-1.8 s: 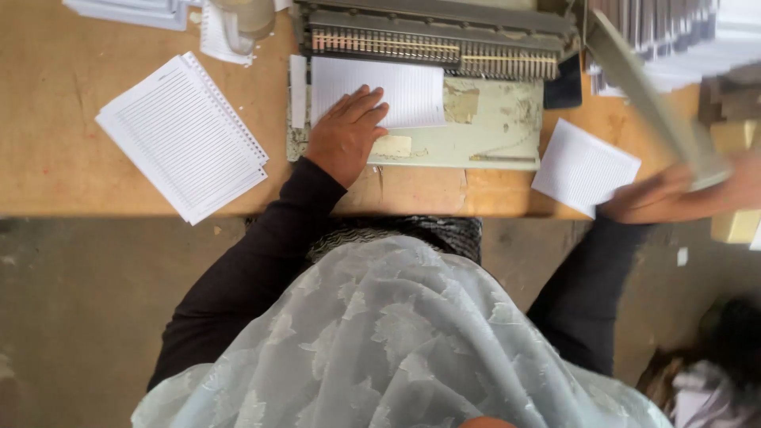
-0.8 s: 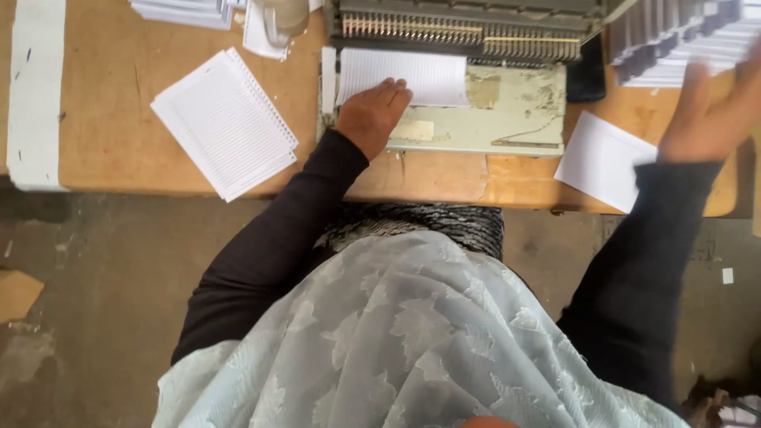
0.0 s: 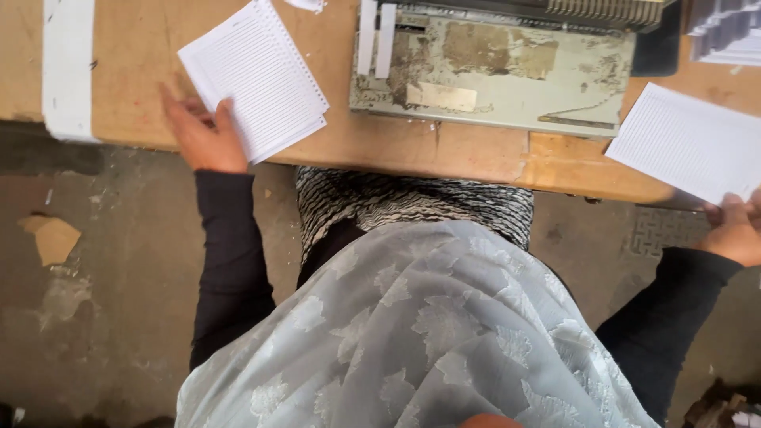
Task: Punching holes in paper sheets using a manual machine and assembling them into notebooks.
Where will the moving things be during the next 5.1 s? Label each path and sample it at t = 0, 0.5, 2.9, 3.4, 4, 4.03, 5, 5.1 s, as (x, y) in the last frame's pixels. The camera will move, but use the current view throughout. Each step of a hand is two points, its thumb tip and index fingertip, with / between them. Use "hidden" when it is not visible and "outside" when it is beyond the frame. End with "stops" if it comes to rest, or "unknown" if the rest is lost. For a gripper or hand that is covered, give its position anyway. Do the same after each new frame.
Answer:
thin batch of lined sheets: (692, 145) (531, 83) (450, 45) (444, 53) (445, 48) (446, 49) (287, 59) (256, 71)
left hand: (223, 102)/(166, 81) (499, 132)/(505, 126) (450, 84)/(458, 56) (440, 83)/(451, 61) (440, 82)/(452, 61) (440, 81)/(452, 61) (251, 80)/(236, 63) (231, 91)/(211, 72)
right hand: (732, 198)/(743, 197) (595, 117)/(609, 102) unknown

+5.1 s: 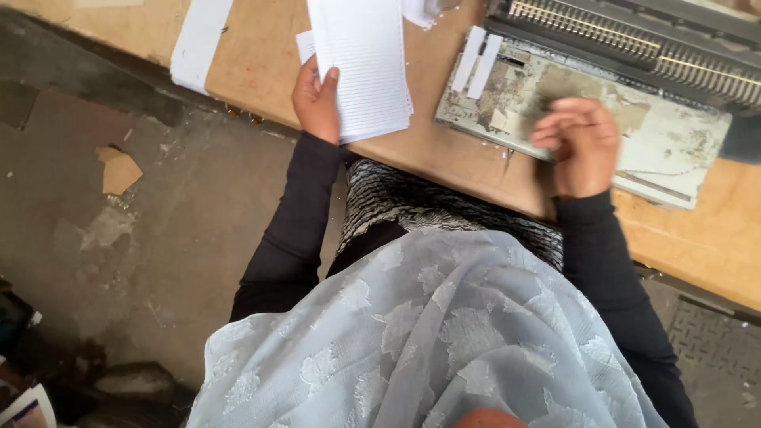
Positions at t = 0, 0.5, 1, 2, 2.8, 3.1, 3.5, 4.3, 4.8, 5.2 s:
thin batch of lined sheets: (359, 59) (350, 80) (345, 85) hidden hidden hidden hidden hidden hidden hidden
thick stack of punched notebook pages: (354, 78) (354, 78) (337, 83) (344, 74) (346, 79) (345, 73) (380, 72) (587, 120) (600, 121) (599, 120)
left hand: (337, 70)/(325, 50) (311, 120)/(295, 103) (332, 122)/(298, 113) (328, 104)/(328, 93) (326, 128)/(309, 120) (332, 121)/(308, 108) (307, 91)/(294, 72) (532, 96)/(525, 56) (554, 95)/(552, 77) (537, 106)/(513, 60)
right hand: (558, 123)/(555, 107) (363, 88)/(386, 49) (343, 150)/(355, 87) (368, 124)/(352, 91) (342, 147)/(352, 96) (359, 130)/(355, 94) (426, 81)/(422, 65) (644, 143)/(678, 111) (638, 126)/(679, 113) (618, 132)/(679, 110)

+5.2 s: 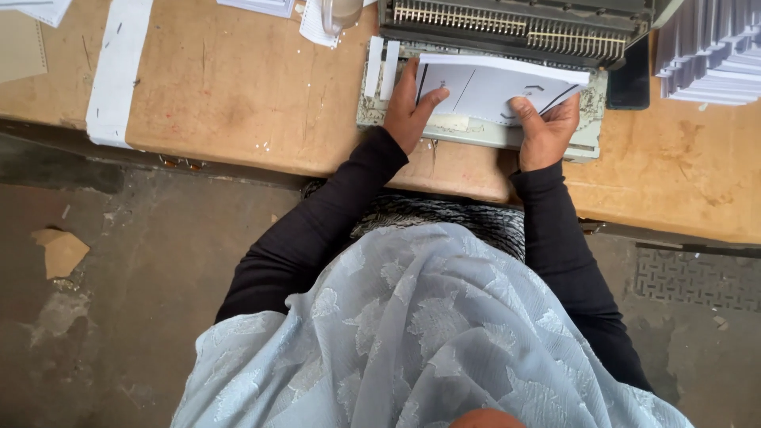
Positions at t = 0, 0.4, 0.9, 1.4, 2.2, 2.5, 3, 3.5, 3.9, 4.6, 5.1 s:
thick stack of punched notebook pages: (497, 90) (494, 88) (491, 89) (492, 87) (525, 81) (527, 80) (531, 76) (534, 82) (536, 82) (535, 85) (527, 88)
left hand: (442, 89)/(413, 55) (443, 92)/(428, 54) (440, 92)/(435, 68) (440, 88)/(436, 67) (494, 72)/(490, 50) (495, 76)/(492, 48) (494, 81)/(488, 57) (479, 74)/(469, 64) (477, 85)/(477, 75) (477, 83)/(490, 70) (479, 68)/(479, 50)
right hand: (513, 97)/(555, 66) (538, 82)/(596, 31) (437, 89)/(454, 24) (497, 79)/(513, 81) (513, 95)/(530, 82) (513, 97)/(528, 84) (511, 100)/(528, 91) (508, 104)/(523, 100) (509, 105)/(525, 97) (509, 105)/(525, 99) (504, 108)/(522, 110)

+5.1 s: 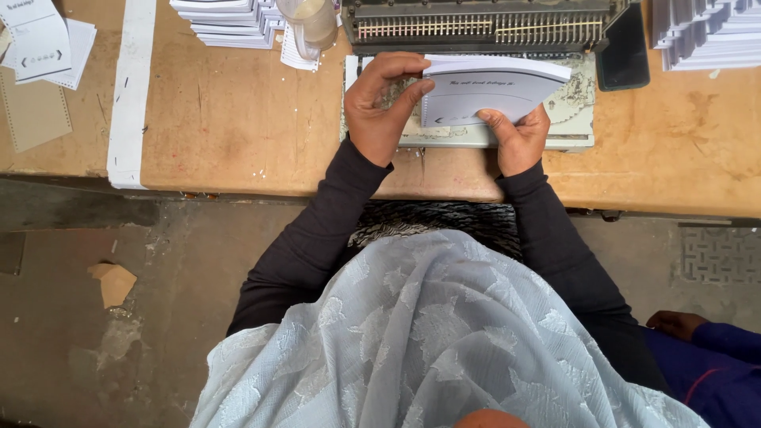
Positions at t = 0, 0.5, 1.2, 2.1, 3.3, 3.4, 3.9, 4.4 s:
left hand: (431, 81)/(425, 65) (429, 84)/(413, 65) (423, 110)/(425, 93) (424, 127)/(434, 107) (424, 82)/(424, 79) (425, 81)/(424, 80) (427, 80)/(425, 76) (422, 74)/(420, 76)
right hand: (480, 109)/(498, 109) (481, 109)/(494, 105) (481, 107)/(500, 92) (480, 103)/(501, 96) (480, 108)/(499, 107) (480, 108)/(498, 105) stops

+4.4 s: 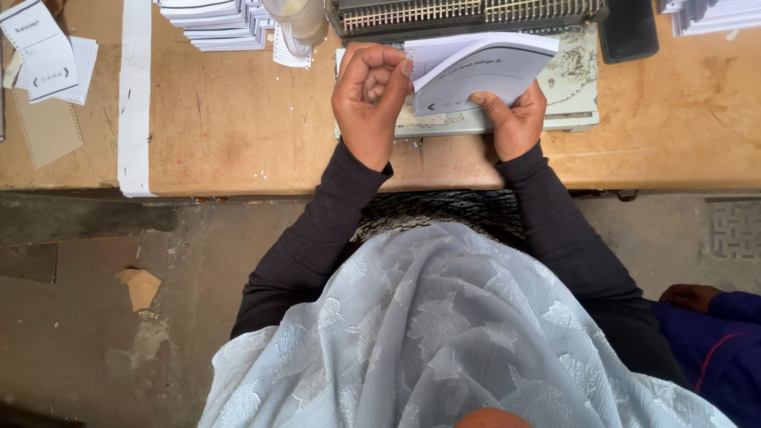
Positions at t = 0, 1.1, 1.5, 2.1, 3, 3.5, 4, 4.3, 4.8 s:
thick stack of punched notebook pages: (480, 73) (487, 67) (490, 64) (489, 63) (485, 64) (489, 52) (487, 47) stops
single punched lined sheet: hidden hidden hidden hidden (410, 63) (333, 57) (284, 93) (278, 105) (278, 115)
left hand: (405, 62)/(403, 64) (409, 70)/(404, 65) (414, 72)/(407, 71) (416, 87)/(415, 82) (393, 79)/(388, 87) (274, 68)/(276, 73) (223, 91)/(224, 86) (220, 101)/(224, 101) (226, 111)/(229, 113)
right hand: (474, 92)/(490, 82) (477, 92)/(496, 79) (477, 92)/(500, 74) (476, 93)/(500, 68) (477, 93)/(498, 68) (476, 87)/(499, 59) (479, 84)/(506, 50) (479, 81)/(504, 51) (481, 80)/(503, 66)

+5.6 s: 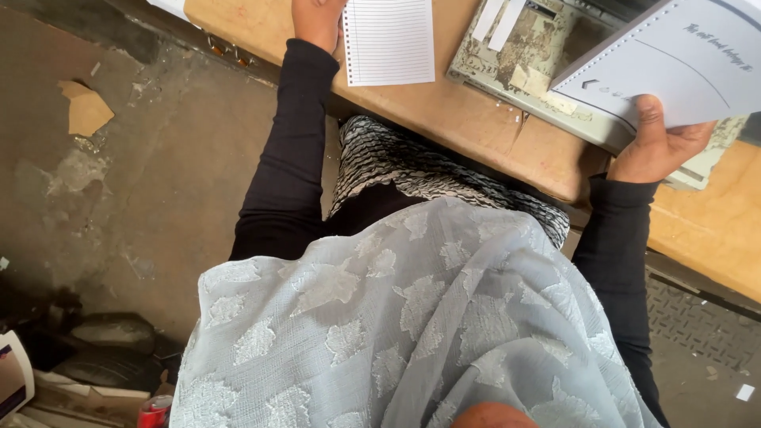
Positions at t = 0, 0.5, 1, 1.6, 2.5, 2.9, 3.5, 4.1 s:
thick stack of punched notebook pages: (678, 62) (654, 57) (659, 62) (653, 62) outside outside outside hidden
left hand: outside (527, 55)/(529, 13) (601, 59)/(599, 37) (575, 73)/(572, 52) (394, 10)/(385, 5) outside outside outside
right hand: (643, 87)/(712, 73) (611, 89)/(664, 61) (606, 89)/(641, 75) (602, 79)/(643, 75) (444, 8)/outside (514, 94)/(517, 63) (511, 113)/(508, 88) (502, 137)/(497, 118)

